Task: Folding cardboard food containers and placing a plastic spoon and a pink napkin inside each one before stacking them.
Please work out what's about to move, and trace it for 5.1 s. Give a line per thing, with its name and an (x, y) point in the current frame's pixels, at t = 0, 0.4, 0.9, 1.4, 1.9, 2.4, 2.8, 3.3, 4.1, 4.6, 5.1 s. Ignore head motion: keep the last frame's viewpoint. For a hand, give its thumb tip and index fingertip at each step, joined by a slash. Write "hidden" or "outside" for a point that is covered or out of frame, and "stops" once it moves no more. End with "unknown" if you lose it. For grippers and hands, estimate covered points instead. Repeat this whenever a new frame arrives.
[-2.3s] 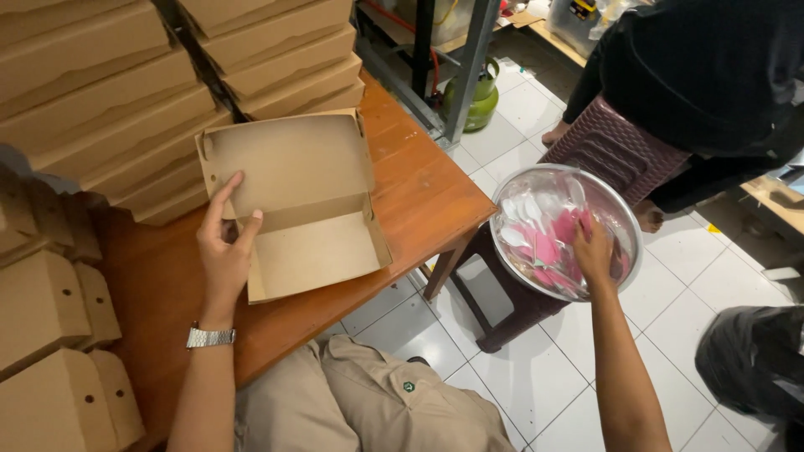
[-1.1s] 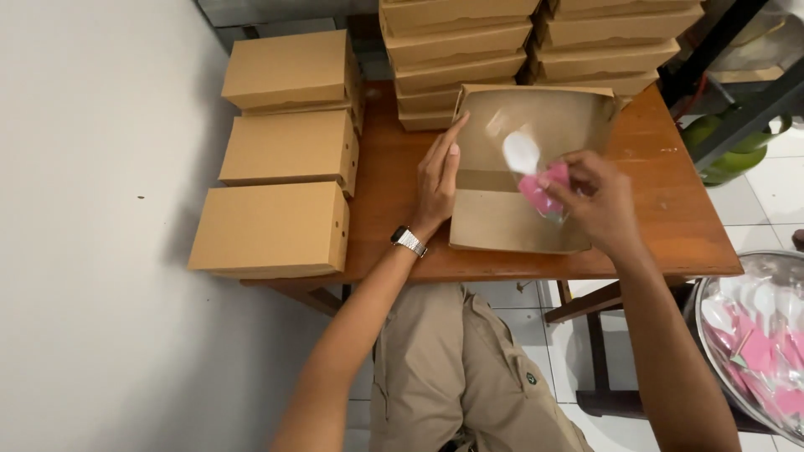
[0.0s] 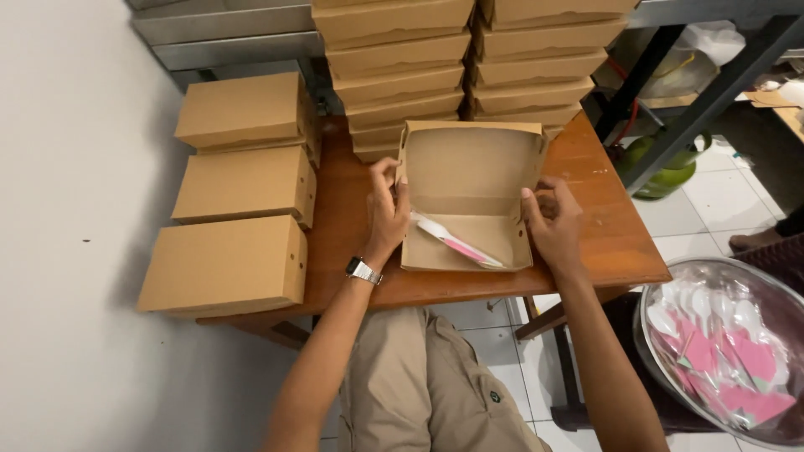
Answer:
brown cardboard food box: (470, 198) (473, 213) (467, 224) (464, 230) (471, 246) (471, 247) (475, 250) (427, 215) (425, 204) (430, 204) (432, 206)
left hand: (401, 182)/(398, 164) (407, 198)/(401, 189) (400, 204)/(399, 186) (384, 229)/(402, 207) (439, 255)/(446, 230) (471, 224)/(476, 163) (488, 291)/(476, 191) (412, 215)/(422, 198) (402, 233)/(396, 165) (412, 237)/(404, 162) (418, 244)/(407, 168)
right hand: (528, 191)/(533, 183) (532, 199)/(534, 185) (526, 207)/(524, 188) (522, 225)/(504, 202) (507, 263)/(519, 195) (509, 213)/(518, 178) (524, 206)/(537, 203) (421, 314)/(415, 273) (437, 251)/(428, 238) (438, 244)/(432, 237) (455, 260)/(460, 204)

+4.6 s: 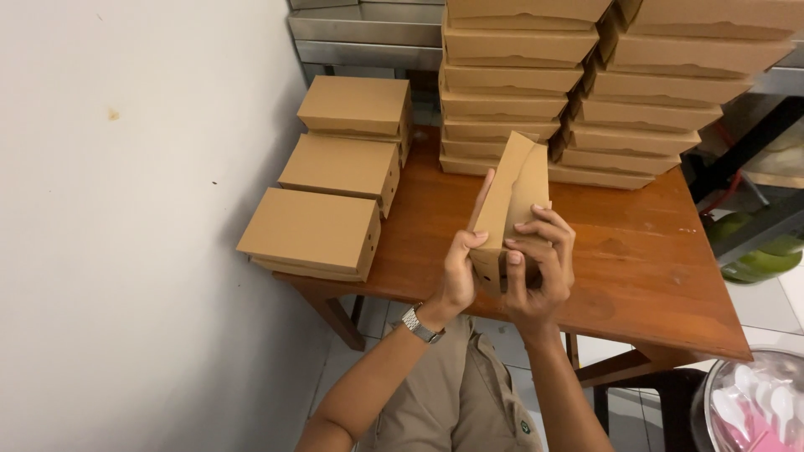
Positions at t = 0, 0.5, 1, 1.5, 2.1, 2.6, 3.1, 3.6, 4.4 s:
brown cardboard food box: (513, 210) (515, 211) (483, 222) (488, 187) (509, 218) (527, 231) (517, 232) (519, 230) (528, 207)
left hand: (488, 236)/(495, 170) (493, 244)/(496, 175) (461, 206)/(490, 172) (423, 193)/(476, 182) (470, 216)/(467, 220) (501, 260)/(494, 206) (495, 254)/(490, 217) (499, 251)/(493, 213) (493, 225)/(456, 174)
right hand: (513, 247)/(507, 240) (528, 263)/(544, 213) (557, 265)/(532, 190) (529, 243)/(522, 200) (517, 251)/(536, 218) (520, 250)/(559, 202) (518, 263)/(524, 248) (525, 254)/(517, 261) (551, 244)/(589, 199)

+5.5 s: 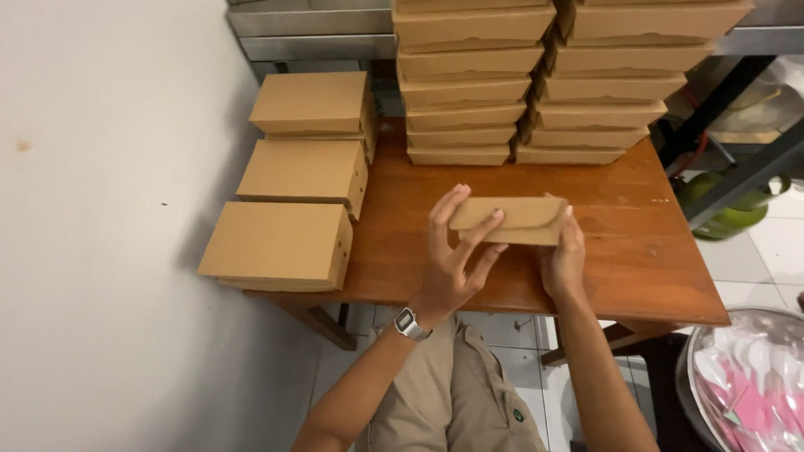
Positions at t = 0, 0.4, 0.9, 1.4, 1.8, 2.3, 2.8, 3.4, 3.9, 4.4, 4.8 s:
brown cardboard food box: (510, 220) (541, 232) (541, 229) (552, 233) (500, 233) (490, 238) (455, 218) (508, 194) outside outside outside
left hand: (504, 243)/(499, 213) (514, 251)/(519, 250) (521, 252)/(528, 244) (513, 243)/(512, 208) (470, 257)/(469, 259) (478, 252)/(482, 233) (462, 249)/(477, 239) (452, 265)/(404, 210) (451, 254)/(420, 220) stops
right hand: (570, 217)/(555, 202) (577, 222)/(561, 210) (564, 224)/(550, 223) (552, 222)/(537, 212) (543, 237)/(513, 217) (554, 208)/(505, 228) (495, 245)/(494, 217) (587, 217)/(576, 189) outside outside outside

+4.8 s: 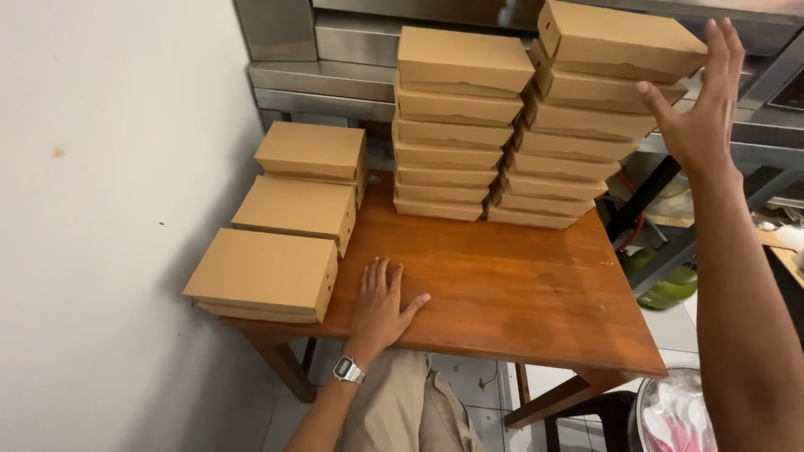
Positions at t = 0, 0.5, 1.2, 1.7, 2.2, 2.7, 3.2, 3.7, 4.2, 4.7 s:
brown cardboard food box: (312, 151) (312, 151) (318, 152) (323, 145) (465, 233) (508, 264) (470, 245) (483, 256) (482, 240) (491, 248)
left hand: (428, 297)/(400, 265) (427, 302)/(425, 294) (331, 196)/(329, 145) (321, 163)/(321, 138) (454, 260)/(474, 254) (485, 274)/(487, 231) (465, 228)/(471, 211) (477, 255)/(465, 217) (473, 250)/(450, 206) (403, 259)/(435, 241)
right hand: (643, 80)/(708, 21) (528, 210)/(529, 214) (501, 232)/(522, 257) (506, 229)/(524, 256) (512, 226)/(483, 246) (511, 245)/(500, 224) (482, 246)/(488, 259) (492, 248)/(492, 231) (503, 261)/(491, 213) (570, 239)/(570, 190)

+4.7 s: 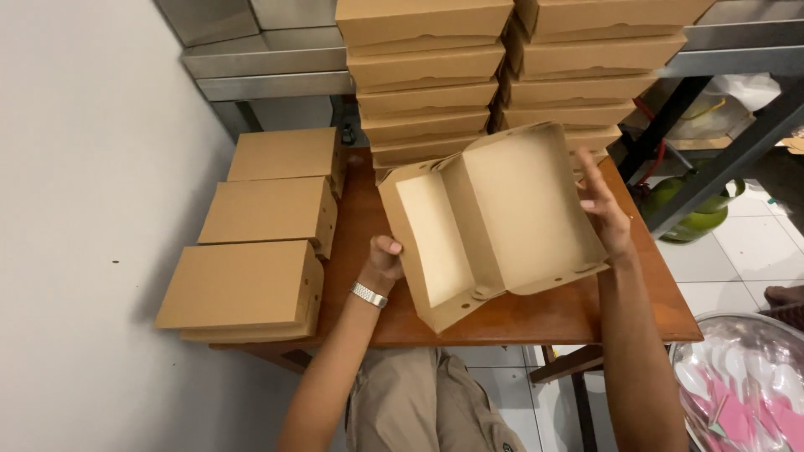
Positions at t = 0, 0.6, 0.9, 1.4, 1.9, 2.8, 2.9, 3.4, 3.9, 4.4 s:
brown cardboard food box: (490, 226) (492, 258) (493, 269) (495, 257) (492, 253) (488, 245) (489, 244) (491, 239) (496, 241) (472, 255)
wrapped plastic spoon and pink napkin: hidden hidden hidden hidden (748, 407) (732, 355) (658, 319) (484, 282) (476, 289) (476, 289)
left hand: (396, 248)/(429, 222) (412, 204)/(438, 184) (443, 252)/(462, 217) (454, 243)/(467, 204) (454, 238)/(467, 201) (458, 242)/(448, 183) (459, 241)/(446, 184) (430, 202)/(434, 179) (431, 208)/(422, 203) (409, 237)/(402, 236)
right hand: (581, 205)/(576, 146) (559, 210)/(537, 179) (553, 204)/(531, 182) (762, 394)/(769, 386) (723, 409)/(746, 396) (706, 359)/(733, 355) (648, 326)/(676, 326) (494, 302)/(487, 275) (538, 253)/(550, 247) (532, 250)/(537, 248)

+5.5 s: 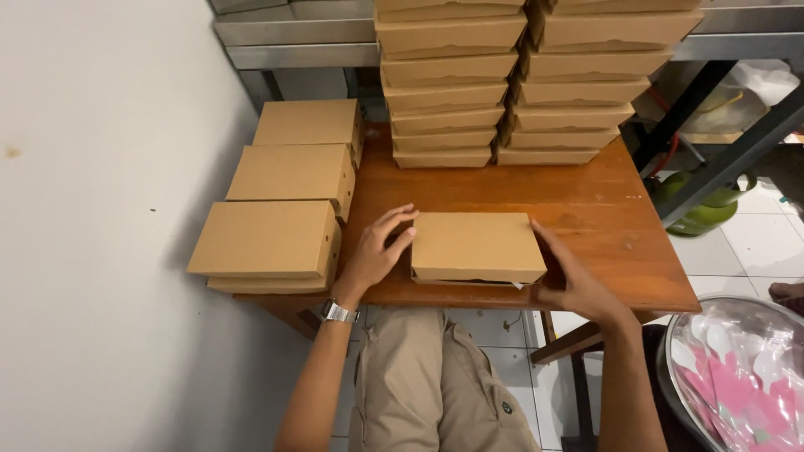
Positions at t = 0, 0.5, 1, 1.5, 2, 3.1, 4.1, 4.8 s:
brown cardboard food box: (476, 247) (473, 250) (486, 259) (485, 260) (484, 260) (453, 201) (468, 203) (470, 204)
left hand: (412, 231)/(420, 216) (506, 267)/(491, 202) (480, 218)/(484, 156) (476, 217)/(482, 161) (475, 219)/(482, 162) (423, 205)/(421, 162) (441, 216)/(443, 164) (452, 223)/(452, 165)
right hand: (531, 283)/(531, 224) (509, 261)/(532, 225) (512, 224)/(517, 194) (516, 223)/(518, 204) (516, 223)/(517, 210) (470, 234)/(463, 208) (482, 229)/(470, 224) (480, 232)/(471, 230)

